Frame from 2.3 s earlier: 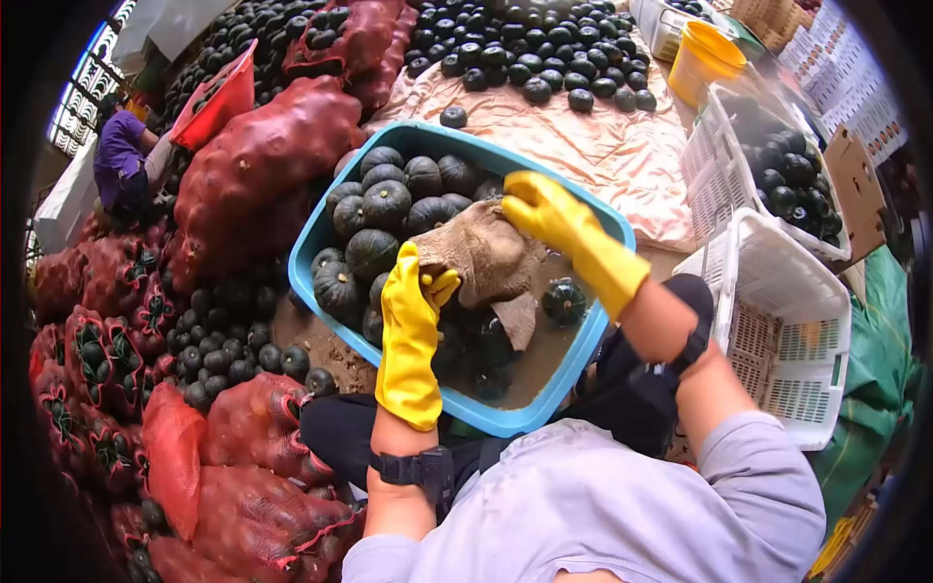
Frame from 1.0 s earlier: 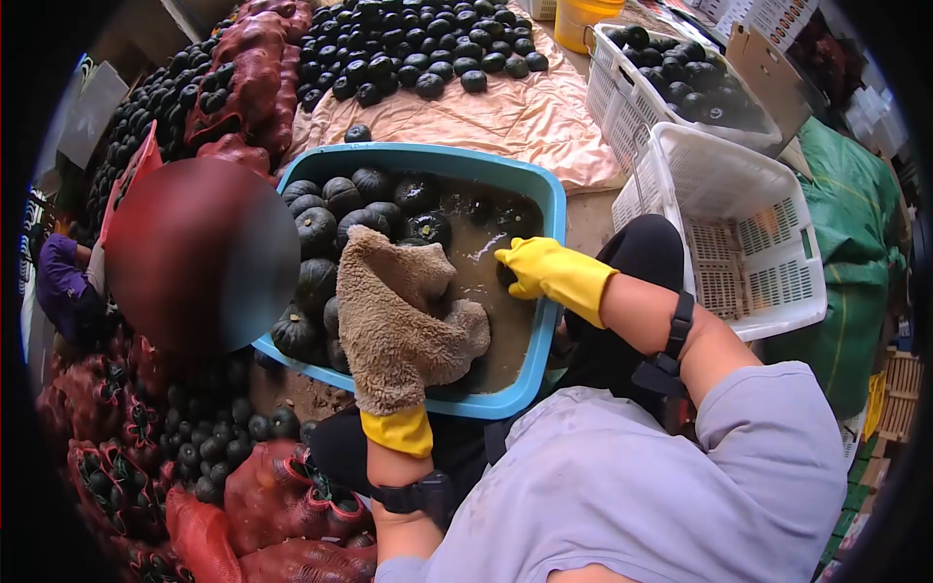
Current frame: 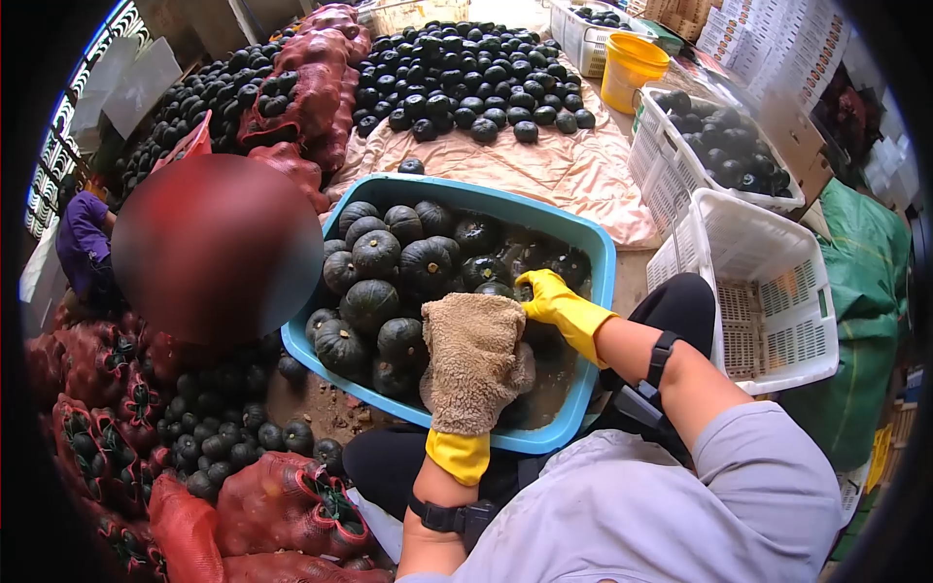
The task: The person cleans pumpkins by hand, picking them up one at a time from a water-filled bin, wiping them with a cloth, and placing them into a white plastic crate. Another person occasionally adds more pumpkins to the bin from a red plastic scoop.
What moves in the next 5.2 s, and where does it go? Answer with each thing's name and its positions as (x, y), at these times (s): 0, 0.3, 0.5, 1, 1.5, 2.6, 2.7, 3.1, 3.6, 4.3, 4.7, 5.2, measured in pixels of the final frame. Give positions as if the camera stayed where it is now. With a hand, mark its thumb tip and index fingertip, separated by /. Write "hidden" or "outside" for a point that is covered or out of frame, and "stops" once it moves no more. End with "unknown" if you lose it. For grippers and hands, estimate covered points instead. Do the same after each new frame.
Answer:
tan fuzzy cloth: (474, 357) (459, 351) (456, 350) (445, 349) (423, 372) (420, 362) (433, 362) (456, 361) (472, 354) (457, 346) (464, 355) (441, 343)
small dark green pumpkin: (526, 296) (489, 321) (468, 309) (453, 309) (442, 341) (439, 318) (440, 311) (470, 306) (784, 243) hidden hidden hidden
dark green pumpkin: hidden hidden hidden hidden hidden (556, 327) (556, 327) (556, 327) (556, 327) (528, 316) (476, 273) (471, 307)
left hand: (521, 346)/(500, 311) (518, 330)/(501, 292) (512, 318)/(485, 277) (499, 311)/(473, 277) (509, 372)/(444, 298) (479, 333)/(427, 294) (496, 335)/(429, 289) (494, 308)/(463, 286) (501, 335)/(485, 315) (506, 320)/(468, 292) (512, 338)/(500, 288) (506, 335)/(454, 270)
right hand: (515, 311)/(518, 284) (468, 339)/(464, 302) (454, 309)/(455, 283) (443, 310)/(433, 289) (440, 345)/(435, 304) (442, 346)/(426, 297) (428, 319)/(430, 280) (447, 319)/(456, 292) (658, 236)/(628, 221) (526, 307)/(517, 290) (457, 288)/(477, 249) (463, 298)/(458, 269)

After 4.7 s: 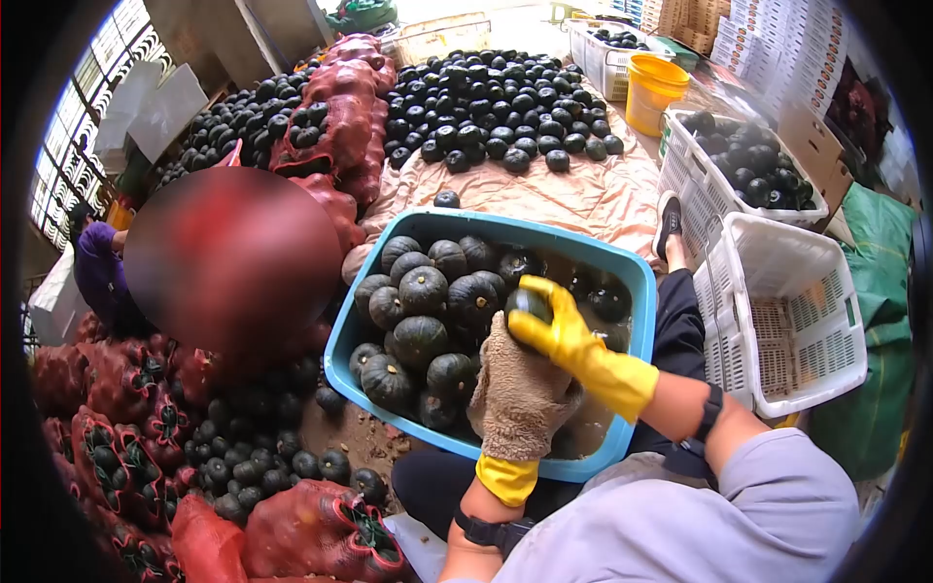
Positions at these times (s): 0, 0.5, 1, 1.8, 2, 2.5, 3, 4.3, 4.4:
tan fuzzy cloth: (518, 391) (497, 380) (483, 386) (488, 398) (503, 391) (499, 392) (473, 388) (494, 380) (504, 378)
dark green pumpkin: (529, 310) (525, 343) (524, 364) (525, 367) (522, 342) (575, 375) (438, 105) hidden hidden
dark green pumpkin: hidden hidden hidden hidden hidden hidden hidden (528, 370) (533, 341)
left hand: (564, 372)/(553, 324) (559, 370)/(509, 308) (555, 386)/(515, 324) (549, 381)/(514, 329) (548, 366)/(515, 331) (520, 359)/(516, 351) (452, 345)/(477, 330) (543, 354)/(532, 313) (544, 355)/(531, 319)
right hand: (511, 325)/(526, 286) (515, 334)/(508, 306) (530, 383)/(511, 328) (521, 374)/(520, 322) (524, 335)/(535, 296) (600, 334)/(555, 355) (477, 157)/(453, 136) (521, 373)/(514, 333) (526, 346)/(518, 316)

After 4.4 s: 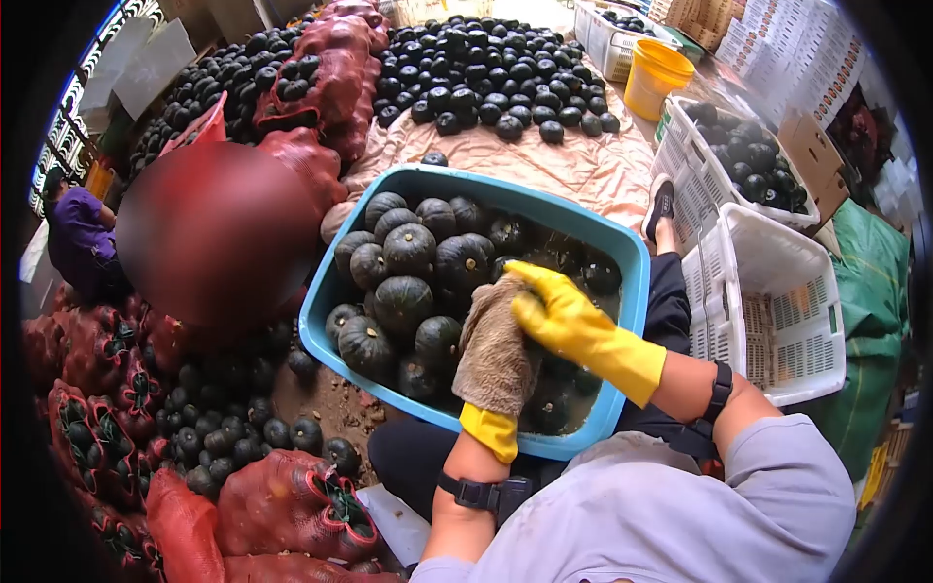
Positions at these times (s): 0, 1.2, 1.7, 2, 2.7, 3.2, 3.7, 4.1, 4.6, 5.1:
tan fuzzy cloth: (496, 347) (479, 364) (477, 370) (496, 362) (484, 358) (490, 357) (501, 351) (481, 350) (498, 354) (487, 365)
dark green pumpkin: (528, 309) (522, 335) (511, 329) (520, 307) hidden hidden hidden hidden hidden hidden
dark green pumpkin: hidden hidden hidden hidden (566, 350) (555, 359) (549, 326) (518, 340) (528, 315) (531, 338)
left hand: (540, 324)/(529, 285) (536, 341)/(511, 302) (536, 330)/(507, 295) (538, 327)/(501, 275) (474, 308)/(496, 296) (542, 334)/(506, 298) (552, 320)/(512, 285) (512, 307)/(503, 267) (552, 341)/(523, 283) (550, 348)/(529, 303)
right hand: (519, 314)/(513, 282) (518, 355)/(517, 292) (511, 336)/(515, 284) (506, 322)/(526, 277) (519, 260)/(514, 256) (560, 382)/(539, 352) (549, 325)/(544, 309) (506, 353)/(512, 294) (513, 326)/(509, 290) (528, 348)/(512, 303)

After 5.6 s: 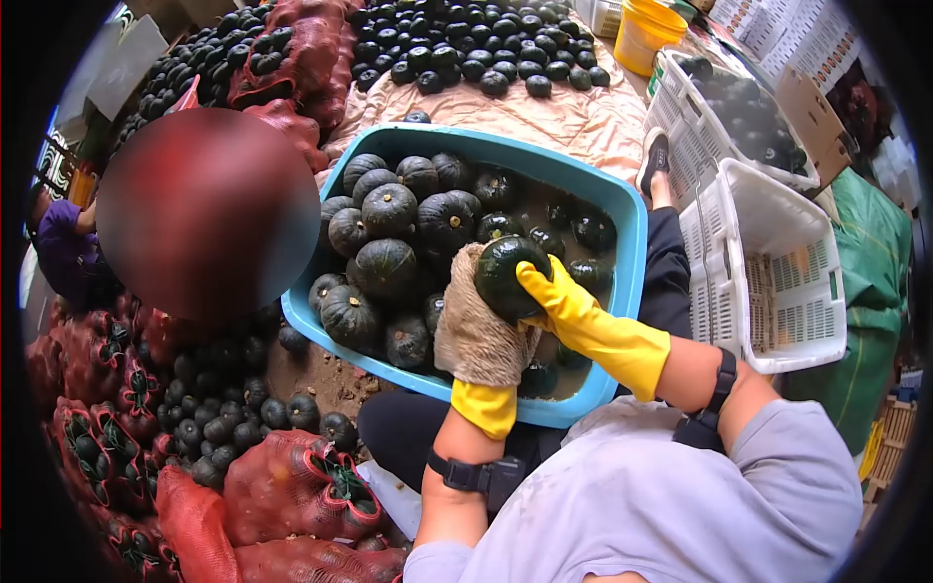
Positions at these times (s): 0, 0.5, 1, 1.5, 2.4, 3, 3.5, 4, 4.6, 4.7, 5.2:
dark green pumpkin: (512, 277) (509, 262) (556, 303) hidden hidden hidden hidden hidden hidden hidden hidden
dark green pumpkin: hidden hidden hidden hidden (534, 285) (511, 285) (507, 273) (504, 291) (501, 286) (506, 276) (497, 253)
left hand: (546, 299)/(509, 253) (536, 274)/(481, 227) (490, 269)/(498, 263) (471, 263)/(475, 265) (512, 269)/(488, 236) (552, 284)/(530, 231) (541, 288)/(501, 250) (539, 302)/(502, 254) (529, 307)/(496, 257) (532, 294)/(497, 252) (534, 291)/(472, 237)
right hand: (511, 279)/(514, 247) (505, 269)/(525, 213) (587, 257)/(529, 280) (492, 139)/(475, 130) (533, 279)/(522, 257) (502, 283)/(498, 251) (507, 262)/(499, 226) (503, 317)/(494, 257) (505, 285)/(500, 251) (499, 297)/(501, 245) (484, 273)/(503, 222)

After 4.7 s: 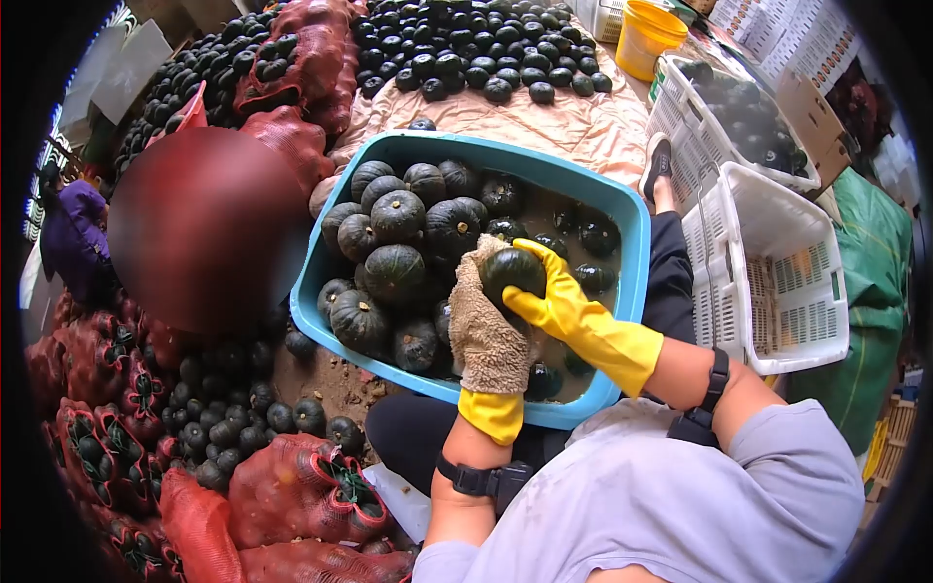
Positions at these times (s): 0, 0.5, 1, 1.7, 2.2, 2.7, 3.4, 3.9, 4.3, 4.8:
tan fuzzy cloth: (488, 324) (487, 324) (482, 334) (498, 356) (492, 350) (488, 354) (495, 344) (505, 354) (499, 350) (511, 354)
dark green pumpkin: (513, 280) (504, 258) (700, 209) hidden hidden hidden hidden hidden hidden hidden
dark green pumpkin: hidden hidden hidden hidden (583, 273) (537, 333) (538, 308) (538, 315) (540, 315) (549, 316)
left hand: (538, 297)/(504, 257) (541, 295)/(480, 242) (533, 316)/(500, 283) (541, 329)/(517, 309) (517, 295)/(516, 299) (530, 310)/(502, 275) (520, 317)/(505, 266) (556, 327)/(520, 281) (553, 339)/(519, 283) (564, 339)/(530, 289)
right hand: (506, 301)/(508, 250) (491, 277)/(510, 227) (737, 205)/(685, 187) (567, 338)/(548, 331) (606, 253)/(565, 244) (535, 341)/(535, 279) (520, 316)/(512, 276) (538, 326)/(529, 271) (537, 335)/(533, 279) (547, 338)/(548, 281)

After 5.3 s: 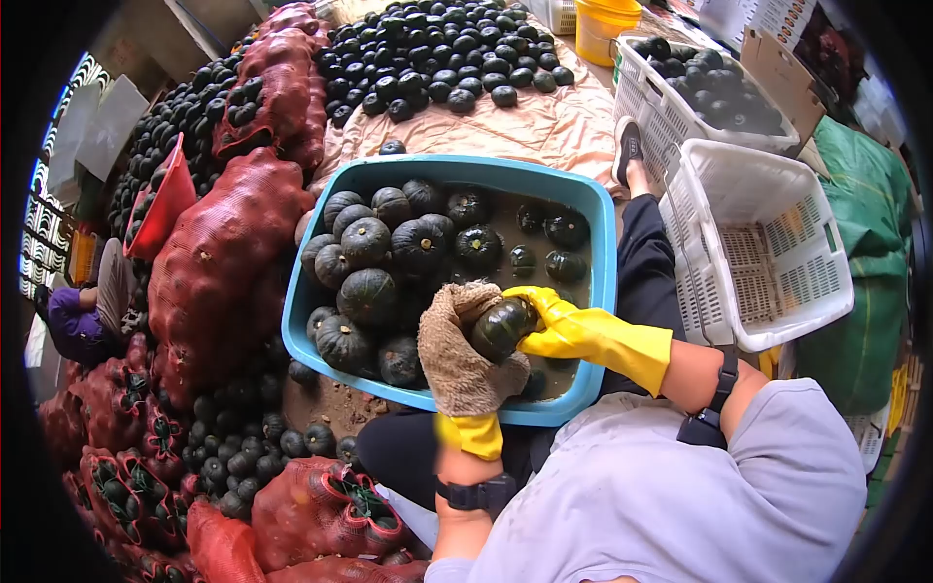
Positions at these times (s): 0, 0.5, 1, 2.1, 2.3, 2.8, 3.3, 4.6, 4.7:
tan fuzzy cloth: (464, 354) (479, 359) (455, 358) (475, 351) (456, 351) (466, 355) (464, 364) (436, 363) (446, 358)
dark green pumpkin: (501, 329) (518, 331) (433, 62) hidden hidden hidden hidden hidden hidden
dark green pumpkin: hidden hidden hidden (480, 277) (469, 331) (478, 317) (478, 324) (477, 319) (477, 311)
left hand: (523, 335)/(488, 296) (531, 341)/(501, 301) (438, 313)/(447, 319) (543, 311)/(500, 273) (531, 317)/(482, 276) (520, 331)/(485, 282) (520, 336)/(470, 292) (480, 327)/(451, 299) (480, 328)/(447, 294)
right hand: (517, 344)/(505, 293) (524, 346)/(512, 291) (481, 138)/(456, 113) (471, 285)/(483, 245) (460, 333)/(455, 281) (464, 323)/(456, 294) (477, 339)/(460, 290) (489, 309)/(475, 291) (479, 322)/(470, 287)

